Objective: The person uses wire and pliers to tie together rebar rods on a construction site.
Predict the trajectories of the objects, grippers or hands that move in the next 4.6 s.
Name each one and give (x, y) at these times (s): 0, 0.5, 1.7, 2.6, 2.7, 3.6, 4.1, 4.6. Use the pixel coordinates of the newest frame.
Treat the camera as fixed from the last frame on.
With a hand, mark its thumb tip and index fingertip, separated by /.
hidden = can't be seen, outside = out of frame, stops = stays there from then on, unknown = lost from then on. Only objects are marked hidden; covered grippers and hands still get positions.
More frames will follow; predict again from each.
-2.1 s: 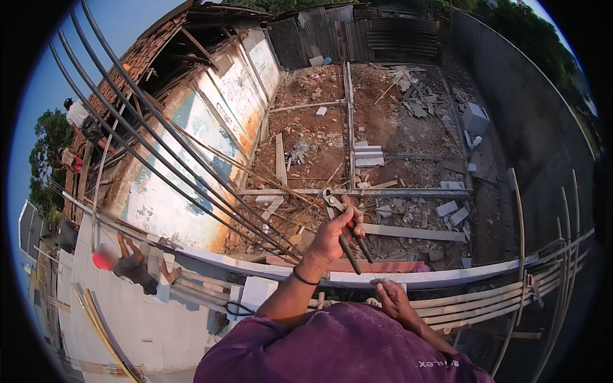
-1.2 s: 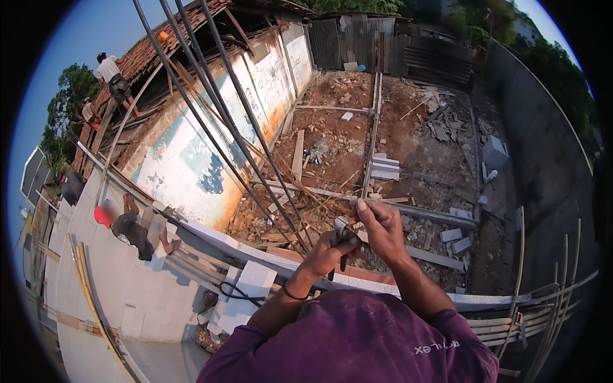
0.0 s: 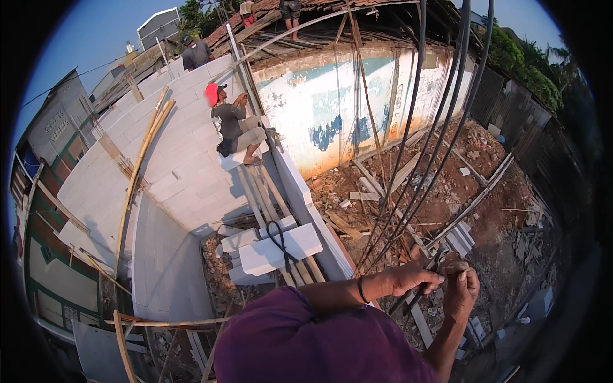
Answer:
metal pliers with black and orange handles: (425, 278) (429, 266) (411, 297) (399, 293) (401, 290) (397, 248) (394, 252) (390, 251)
thin piece of tie wire: (448, 271) (449, 266) hidden hidden hidden (428, 258) (420, 260) (411, 257)
left hand: (441, 280)/(442, 283) (445, 269)/(444, 276) (415, 309)/(410, 310) (398, 300)/(398, 300) (399, 297)/(398, 297) (415, 253)/(419, 252) (416, 256)/(419, 257) (407, 257)/(408, 261)
right hand: (464, 272)/(456, 272) (455, 267)/(454, 274) (571, 290)/(571, 281) (568, 300)/(561, 297) (568, 300)/(560, 300) (437, 266)/(437, 263) (421, 266)/(424, 266) (410, 263)/(410, 267)

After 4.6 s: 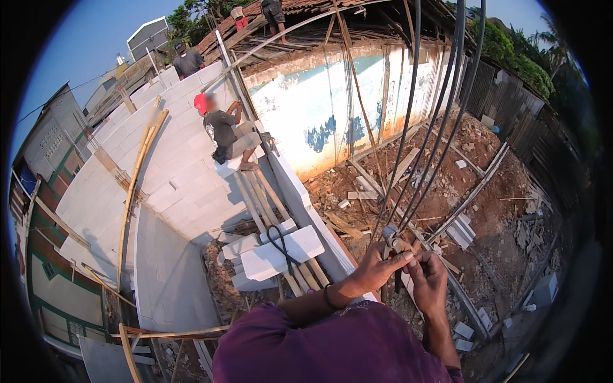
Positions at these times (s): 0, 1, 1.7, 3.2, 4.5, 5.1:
metal pliers with black and orange handles: (393, 249) (367, 245) (362, 237) (374, 251) (373, 216) (380, 217)
thin piece of tie wire: (414, 254) (392, 258) (390, 254) (402, 263) (393, 213) hidden
left hand: (411, 253)/(411, 258) (382, 239)/(384, 242) (372, 226)/(377, 226) (400, 251)/(404, 256) (383, 210)/(387, 215) (391, 222)/(394, 221)
right hand: (414, 260)/(414, 263) (408, 284)/(402, 289) (412, 293)/(404, 291) (399, 272)/(399, 262) (398, 215)/(398, 214) (396, 212)/(403, 214)

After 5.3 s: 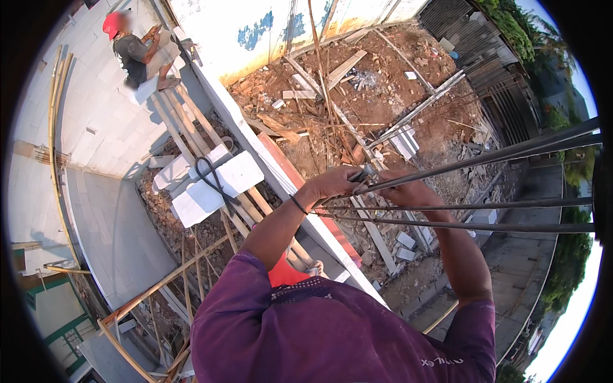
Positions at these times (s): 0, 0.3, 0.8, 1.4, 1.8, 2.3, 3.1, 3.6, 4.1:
metal pliers with black and orange handles: (352, 179) (352, 177) (353, 176) (349, 176) (345, 173) (343, 179) (333, 182) (322, 198) (339, 198)
left hand: (367, 189)/(366, 187) (367, 187)/(363, 187) (367, 186)/(362, 186) (364, 182)/(360, 185) (364, 180)/(361, 181) (359, 191)/(357, 185) (355, 177)/(352, 185) (347, 174)/(347, 181) (352, 197)/(340, 186)
right hand: (379, 188)/(384, 187) (382, 188)/(383, 185) (382, 189)/(383, 185) (382, 185)/(374, 174) (375, 186)/(362, 175) (381, 188)/(373, 178) (376, 175)/(362, 170) (375, 181)/(363, 175) (371, 183)/(362, 177)

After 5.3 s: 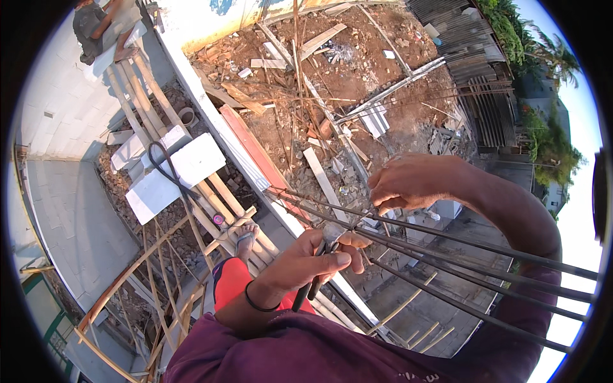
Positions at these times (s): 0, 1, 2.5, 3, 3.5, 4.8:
metal pliers with black and orange handles: (322, 257) (325, 212) (328, 202) (327, 203) (357, 209) (349, 206)
thin piece of tie wire: (364, 218) (361, 206) (362, 209) (362, 208) (369, 212) (363, 209)
left hand: (346, 249)/(362, 235) (361, 220)/(350, 225) (348, 215)/(351, 213) (354, 217)/(351, 213) (361, 228)/(359, 215) (362, 224)/(349, 221)
right hand: (384, 213)/(384, 204) (377, 204)/(374, 196) (376, 212)/(373, 199) (371, 204)/(370, 202) (371, 204)/(372, 213) (364, 207)/(359, 204)

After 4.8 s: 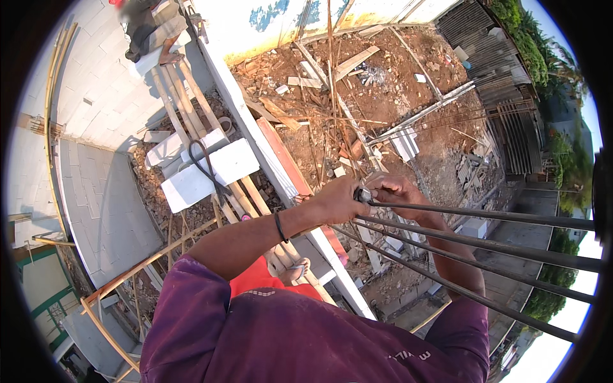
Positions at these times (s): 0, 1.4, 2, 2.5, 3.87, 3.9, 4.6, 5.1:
metal pliers with black and orange handles: (360, 195) (328, 225) (337, 208) (352, 275) (405, 206) (405, 205) (401, 205) (409, 195)
thin piece of tie wire: (372, 198) hidden hidden hidden (379, 213) (379, 213) (376, 215) (380, 208)
left hand: (370, 212)/(359, 209) (381, 213)/(370, 205) (367, 171)/(369, 197) (374, 222)/(373, 198) (369, 211)/(375, 203) (369, 211)/(375, 202) (365, 214)/(372, 204) (372, 215)/(385, 198)
right hand: (371, 196)/(368, 193) (321, 247)/(336, 219) (325, 234)/(328, 224) (350, 292)/(356, 288) (421, 203)/(421, 183) (421, 201)/(422, 181) (413, 199)/(415, 188) (423, 181)/(427, 163)

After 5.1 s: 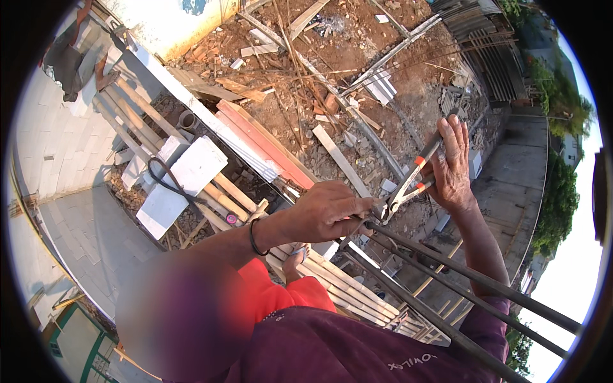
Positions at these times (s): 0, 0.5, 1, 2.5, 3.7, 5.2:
metal pliers with black and orange handles: (408, 186) (409, 171) (405, 174) (429, 192) (414, 188) (415, 184)
left hand: (362, 230)/(377, 206) (363, 232)/(377, 207) (360, 233)/(376, 213) (371, 226)/(368, 227) (368, 233)/(363, 232) (370, 235)/(385, 224)
right hand: (424, 160)/(429, 140) (431, 139)/(421, 127) (431, 142)/(424, 134) (462, 210)/(473, 184) (444, 145)/(440, 124) (454, 162)/(449, 157)

